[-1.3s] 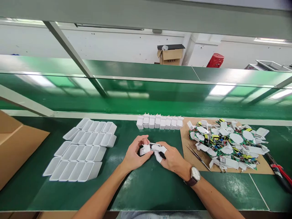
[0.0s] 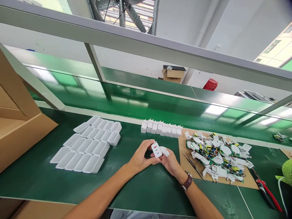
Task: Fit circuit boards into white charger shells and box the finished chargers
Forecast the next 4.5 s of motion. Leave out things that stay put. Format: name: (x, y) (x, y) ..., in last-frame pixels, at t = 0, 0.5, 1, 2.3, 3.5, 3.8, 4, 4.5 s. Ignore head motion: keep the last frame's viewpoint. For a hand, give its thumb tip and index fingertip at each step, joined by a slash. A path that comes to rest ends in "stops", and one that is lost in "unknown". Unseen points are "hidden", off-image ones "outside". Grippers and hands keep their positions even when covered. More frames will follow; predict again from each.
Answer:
white charger with circuit board: (156, 150) (156, 149) (156, 152) (154, 153) (136, 130) (139, 125) (139, 124) (140, 131)
pair of white chargers: (147, 127) (147, 127) (147, 127) (147, 127) (147, 127) (147, 127) (147, 127) (145, 136)
left hand: (158, 158)/(154, 142) (150, 145)/(152, 140) (153, 152)/(152, 143) (152, 159)/(153, 155) (137, 134)/(134, 131) (141, 130)/(141, 122) (144, 132)/(147, 115) (141, 142)/(148, 133)
right hand: (161, 149)/(155, 151) (156, 157)/(159, 146) (150, 161)/(154, 140) (149, 164)/(154, 140) (152, 160)/(152, 147) (153, 160)/(152, 148) (153, 160)/(152, 148) (154, 158)/(154, 144)

